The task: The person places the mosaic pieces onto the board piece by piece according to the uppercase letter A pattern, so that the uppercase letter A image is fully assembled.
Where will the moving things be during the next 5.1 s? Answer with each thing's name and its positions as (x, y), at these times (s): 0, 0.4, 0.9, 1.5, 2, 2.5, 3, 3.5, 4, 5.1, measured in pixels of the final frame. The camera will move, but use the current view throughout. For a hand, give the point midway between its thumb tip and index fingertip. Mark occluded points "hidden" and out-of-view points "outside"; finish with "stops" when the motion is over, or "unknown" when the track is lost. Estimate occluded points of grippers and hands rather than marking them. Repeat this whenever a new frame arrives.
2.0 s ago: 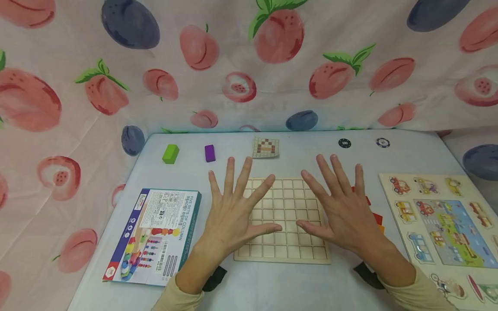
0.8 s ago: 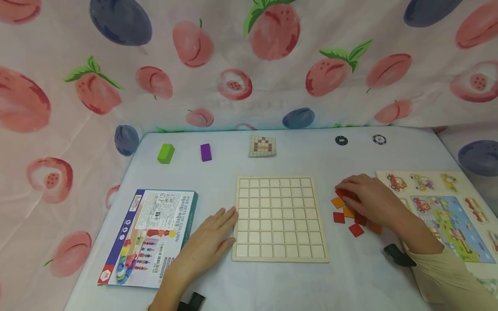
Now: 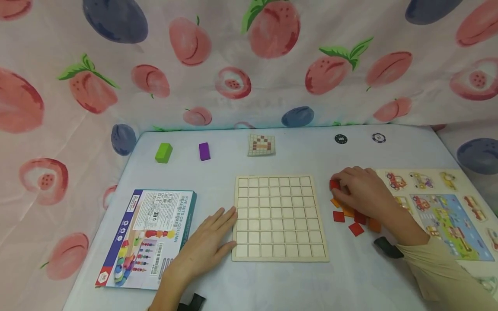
red square mosaic tile: (335, 184) (292, 183) (274, 181) stops
red square mosaic tile: hidden (350, 188) (350, 188) (350, 188) (350, 188) (350, 186) (350, 185) (331, 184) (300, 189) (286, 191)
right hand: (333, 187) (293, 185) (273, 183) (279, 185) (340, 185) (350, 187) (349, 187) (331, 185) (300, 190) (296, 194)

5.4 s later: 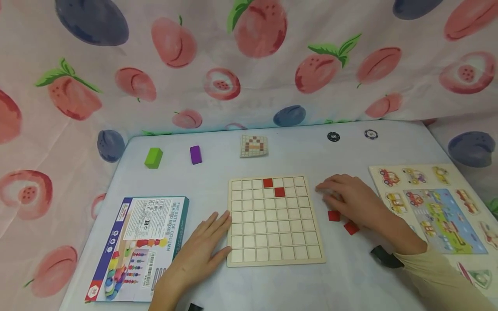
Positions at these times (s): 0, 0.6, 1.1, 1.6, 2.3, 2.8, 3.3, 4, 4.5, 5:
red square mosaic tile: (356, 195) (358, 194) (360, 195) (342, 197) (293, 203) stops
right hand: (321, 195) (357, 198) (360, 199) (341, 199) (294, 205) (294, 204) (294, 203) (345, 197) stops

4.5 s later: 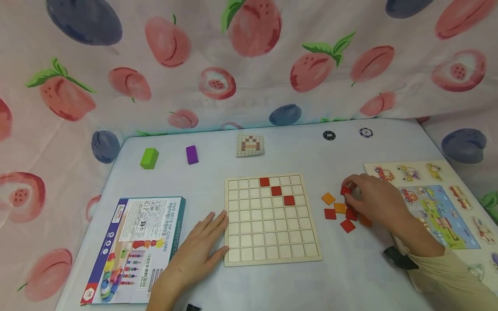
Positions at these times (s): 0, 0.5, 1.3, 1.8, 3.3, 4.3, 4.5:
red square mosaic tile: (345, 191) (345, 191) (328, 192) (294, 210) (291, 212) stops
right hand: (345, 194) (344, 195) (326, 194) (294, 212) (347, 208) (350, 204) (342, 205)

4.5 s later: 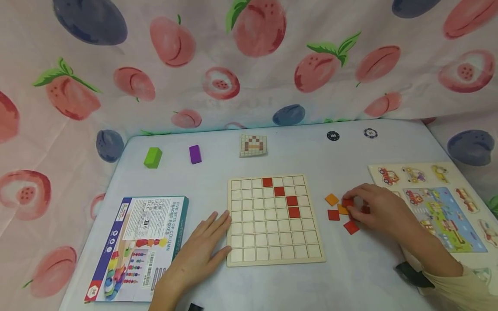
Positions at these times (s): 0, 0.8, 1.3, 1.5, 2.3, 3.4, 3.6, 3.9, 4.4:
red square mosaic tile: (348, 202) (296, 224) stops
red square mosaic tile: (355, 216) (355, 216) (355, 216) (355, 216) (357, 213) (262, 198) (258, 196) stops
right hand: (346, 206) (297, 230) (318, 222) (340, 214) (355, 215) (263, 200) (258, 198) (257, 196) (286, 210)

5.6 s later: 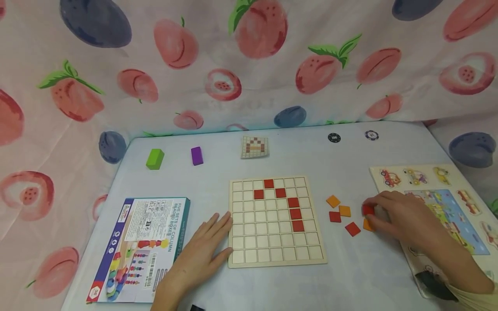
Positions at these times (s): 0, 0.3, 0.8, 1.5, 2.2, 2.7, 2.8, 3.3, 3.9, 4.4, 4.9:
red square mosaic tile: (368, 209) (336, 207) (265, 218) (248, 205) stops
red square mosaic tile: (335, 217) (335, 217) (335, 217) (335, 217) (335, 217) (335, 217) (335, 216) (325, 217) (262, 221) (249, 216) (248, 217)
right hand: (364, 214) (334, 211) (266, 219) (250, 208) (284, 218) (332, 222) (334, 221) (324, 218) (264, 223) (250, 221) (266, 224)

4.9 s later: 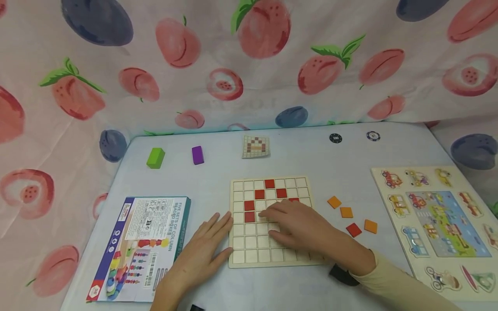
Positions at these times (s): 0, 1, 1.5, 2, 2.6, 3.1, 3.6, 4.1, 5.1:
red square mosaic tile: (353, 230) (353, 228) (315, 230) (253, 237) (249, 229) stops
orange square mosaic tile: (334, 202) (334, 202) (334, 202) (334, 202) (334, 202) (334, 202) (334, 202) (334, 204) (263, 219)
right hand: (266, 225) (349, 231) (314, 232) (254, 238) (250, 233) (257, 237) (324, 204) (336, 205) (264, 222)

